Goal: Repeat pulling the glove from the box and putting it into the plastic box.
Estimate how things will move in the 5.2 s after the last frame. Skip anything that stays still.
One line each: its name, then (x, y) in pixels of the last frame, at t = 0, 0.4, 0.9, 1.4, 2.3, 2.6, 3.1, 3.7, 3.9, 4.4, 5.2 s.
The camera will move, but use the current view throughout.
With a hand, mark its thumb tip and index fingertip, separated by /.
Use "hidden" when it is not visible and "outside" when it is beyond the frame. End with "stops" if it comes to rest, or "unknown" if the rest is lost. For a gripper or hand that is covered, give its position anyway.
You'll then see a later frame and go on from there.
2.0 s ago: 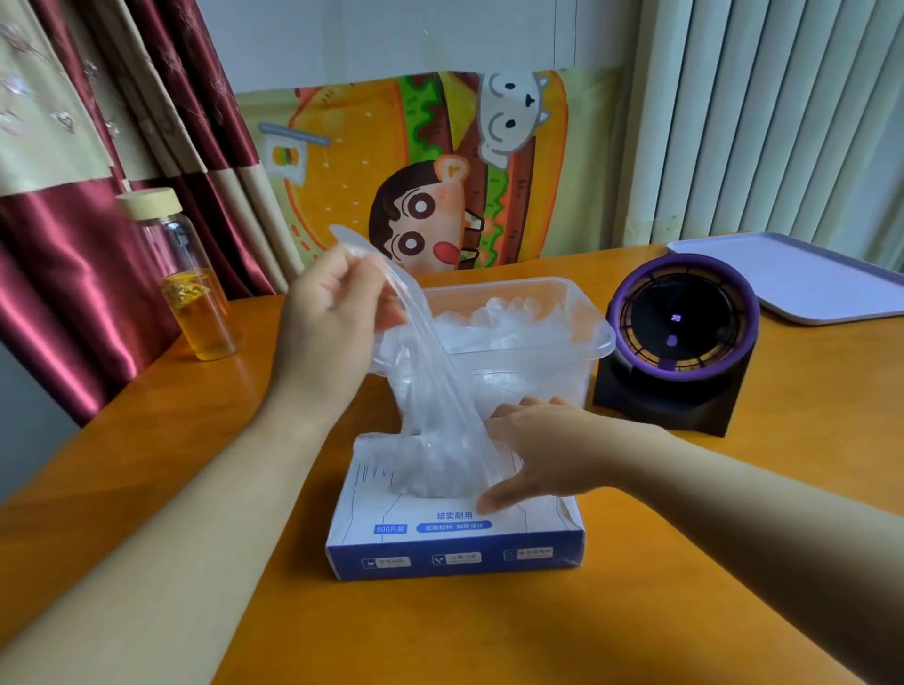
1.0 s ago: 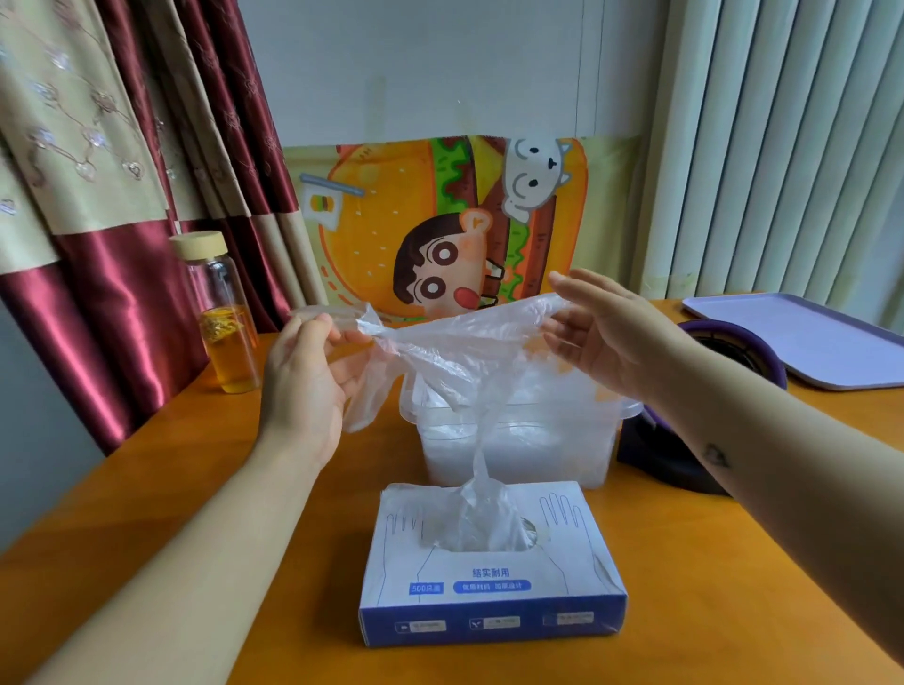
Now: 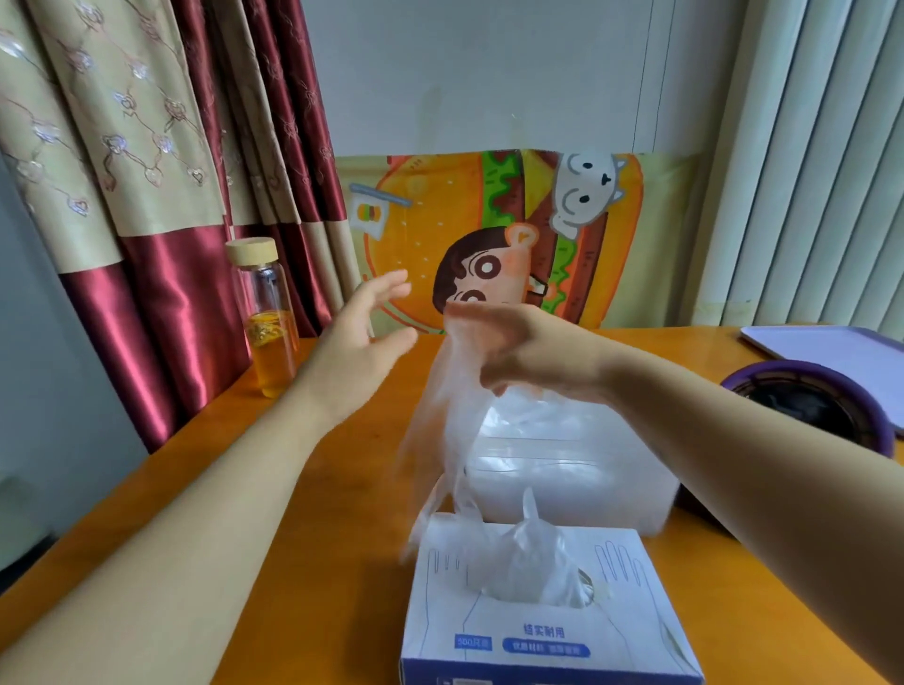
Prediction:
clear plastic glove: (449, 417) (472, 416) (475, 412) (482, 405) (488, 401) (536, 419) (549, 431) (553, 443) (554, 438) hidden hidden
clear plastic glove: (534, 562) (534, 562) (534, 562) (534, 562) (534, 562) (534, 562) (534, 562) (534, 562) (534, 562) (534, 562) (547, 533)
left hand: (418, 326)/(412, 267) (462, 366)/(478, 349) (452, 358)/(464, 341) (450, 340)/(441, 335) (340, 320)/(346, 327) (535, 385)/(540, 355) (512, 432)/(554, 424) (535, 446)/(510, 430) (545, 474)/(522, 423) (550, 486)/(564, 449) (550, 588)/(542, 515)
right hand: (481, 377)/(442, 300) (493, 349)/(466, 310) (502, 356)/(493, 322) (481, 360)/(447, 346) (528, 362)/(505, 333) (595, 397)/(578, 369) (563, 422)/(549, 389) (566, 422)/(578, 408) (573, 453)/(554, 393) (552, 507)/(540, 472) (566, 465)/(549, 455)

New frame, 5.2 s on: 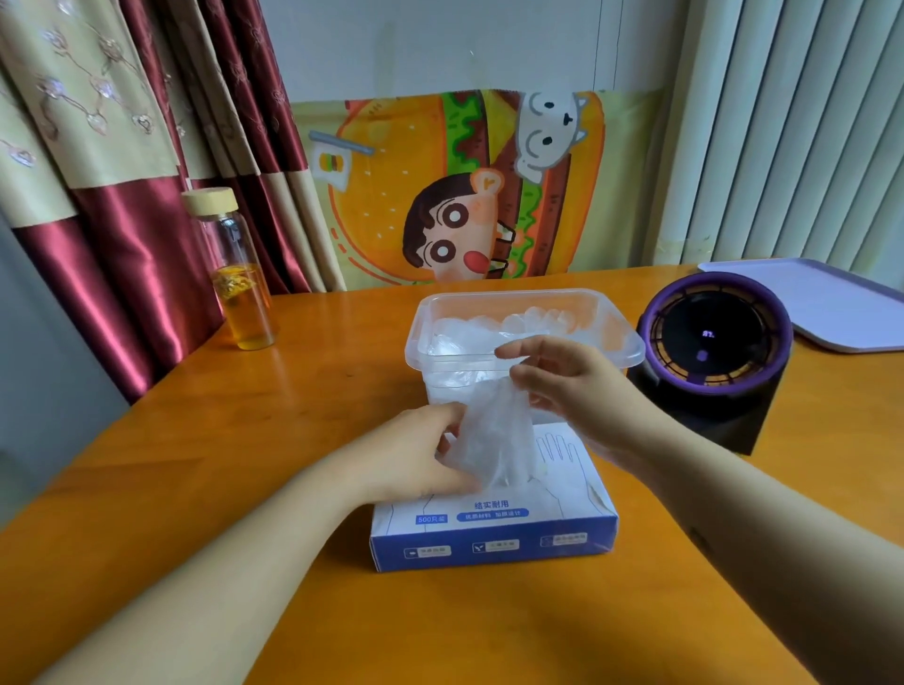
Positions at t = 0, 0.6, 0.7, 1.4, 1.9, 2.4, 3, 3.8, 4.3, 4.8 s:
clear plastic glove: (494, 431) (500, 344) (494, 319) (454, 311) (433, 377) (456, 371) (492, 336) (547, 335) (543, 312) (515, 333)
left hand: (497, 475)/(494, 421) (477, 318)/(487, 297) (485, 285)/(490, 278) (398, 278)/(409, 304) (442, 305)/(429, 250) (402, 305)/(423, 300) (414, 257)/(433, 259) (525, 330)/(531, 285) (508, 288)/(514, 238) (444, 303)/(490, 315)
right hand: (508, 370)/(492, 360) (500, 298)/(477, 299) (520, 266)/(497, 277) (503, 260)/(485, 270) (451, 303)/(446, 318) (488, 293)/(490, 294) (550, 313)/(529, 291) (562, 292)/(549, 283) (547, 244)/(547, 242) (572, 327)/(537, 307)

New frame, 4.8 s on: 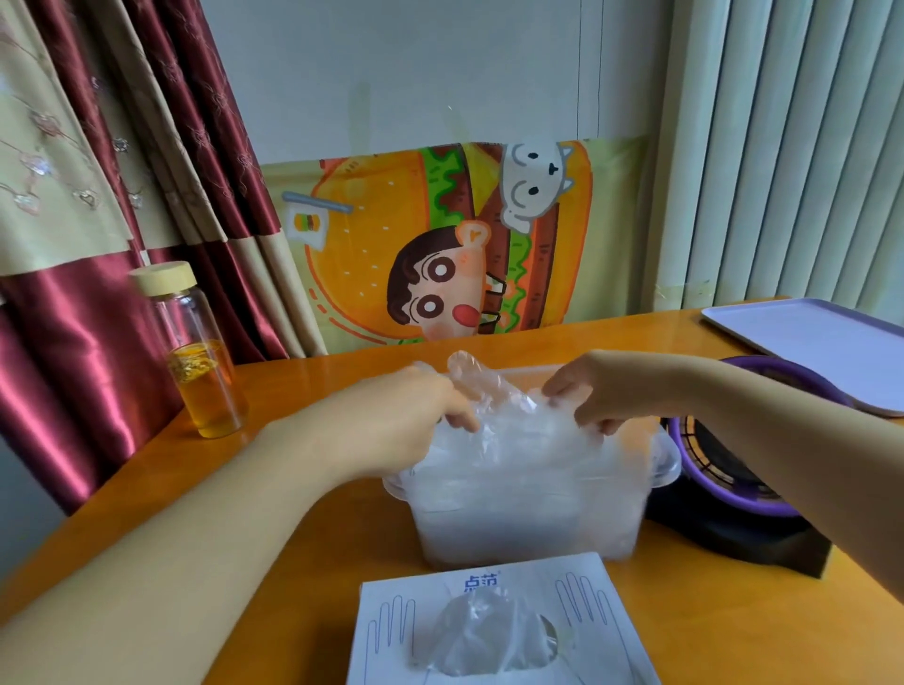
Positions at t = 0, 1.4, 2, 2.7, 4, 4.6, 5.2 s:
clear plastic glove: (487, 633) (487, 633) (486, 622) (485, 605) (467, 572) (494, 560) (452, 611)
left hand: (428, 404)/(484, 412) (509, 450)/(509, 403) (492, 646)/(497, 592) (451, 552)/(467, 587) (382, 508)/(427, 508) (485, 541)/(436, 425) (492, 483)/(469, 492)
right hand: (583, 419)/(539, 391) (543, 438)/(524, 395) (495, 604)/(514, 621) (517, 558)/(525, 584) (508, 493)/(512, 531) (488, 442)/(508, 491) (497, 554)/(469, 484)

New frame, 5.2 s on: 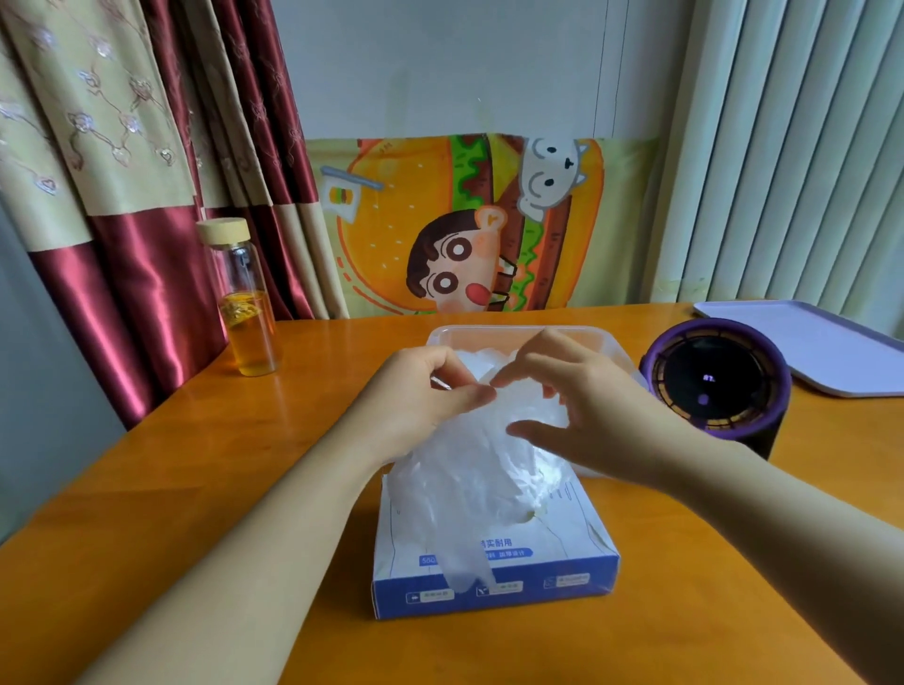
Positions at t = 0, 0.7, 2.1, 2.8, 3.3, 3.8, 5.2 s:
clear plastic glove: (466, 466) (468, 426) (424, 318) (461, 345) (367, 346) (463, 353) (525, 378)
clear plastic glove: hidden hidden (484, 531) (485, 510) stops
left hand: (501, 382)/(484, 387) (442, 368)/(448, 380) (339, 301)/(348, 307) (419, 311)/(425, 287) (290, 321)/(309, 317) (440, 283)/(450, 259) (495, 370)/(501, 340)
right hand: (502, 427)/(485, 379) (486, 441)/(489, 436) (491, 474)/(485, 490) (455, 284)/(418, 276) (378, 278)/(348, 256) (500, 335)/(500, 299) (517, 345)/(510, 327)

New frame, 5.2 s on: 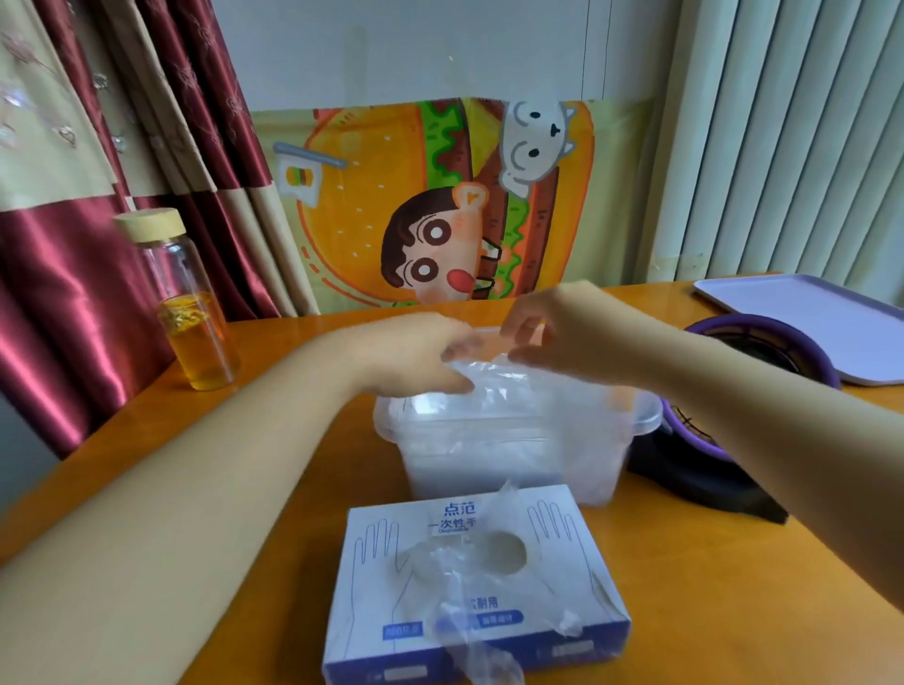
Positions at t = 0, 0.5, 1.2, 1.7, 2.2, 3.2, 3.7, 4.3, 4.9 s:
clear plastic glove: (516, 395) (490, 408) hidden hidden hidden hidden hidden hidden hidden
clear plastic glove: (473, 586) (490, 564) (424, 406) (449, 421) (386, 359) (316, 366) (496, 377) (492, 389) (492, 409)
left hand: (478, 387)/(485, 348) (473, 553)/(480, 556) (358, 329)/(398, 331) (305, 294)/(300, 256) (342, 307)/(368, 301) (190, 307)/(216, 273) (474, 390)/(476, 360) (492, 400)/(501, 382) (476, 446)/(458, 415)
right hand: (504, 356)/(495, 333) (509, 575)/(520, 568) (456, 433)/(452, 397) (426, 366)/(428, 372) (399, 265)/(431, 208) (362, 328)/(350, 289) (533, 385)/(529, 329) (511, 432)/(496, 374) (517, 413)/(497, 384)

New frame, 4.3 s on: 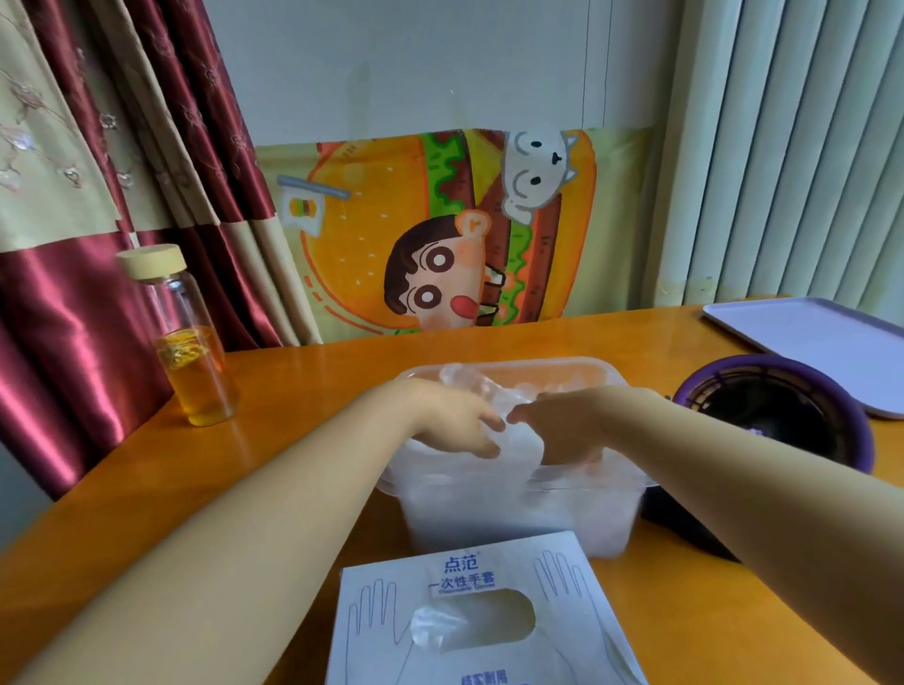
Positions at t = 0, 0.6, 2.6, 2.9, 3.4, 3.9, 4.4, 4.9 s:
clear plastic glove: (494, 431) (496, 450) hidden hidden hidden hidden hidden hidden
clear plastic glove: (455, 621) (455, 621) (463, 525) (424, 523) (386, 464) (343, 426) (439, 438) (515, 437)
left hand: (495, 446)/(504, 423) (479, 494)/(460, 456) (446, 575)/(430, 499) (374, 440)/(378, 460) (319, 417)/(317, 424) (223, 456)/(227, 444) (430, 411)/(442, 378) (496, 377)/(494, 338)
right hand: (515, 479)/(499, 413) (522, 456)/(501, 422) (446, 421)/(445, 443) (458, 401)/(449, 411) (469, 413)/(519, 395) (394, 402)/(377, 333) (448, 395)/(426, 334) (551, 436)/(541, 374)

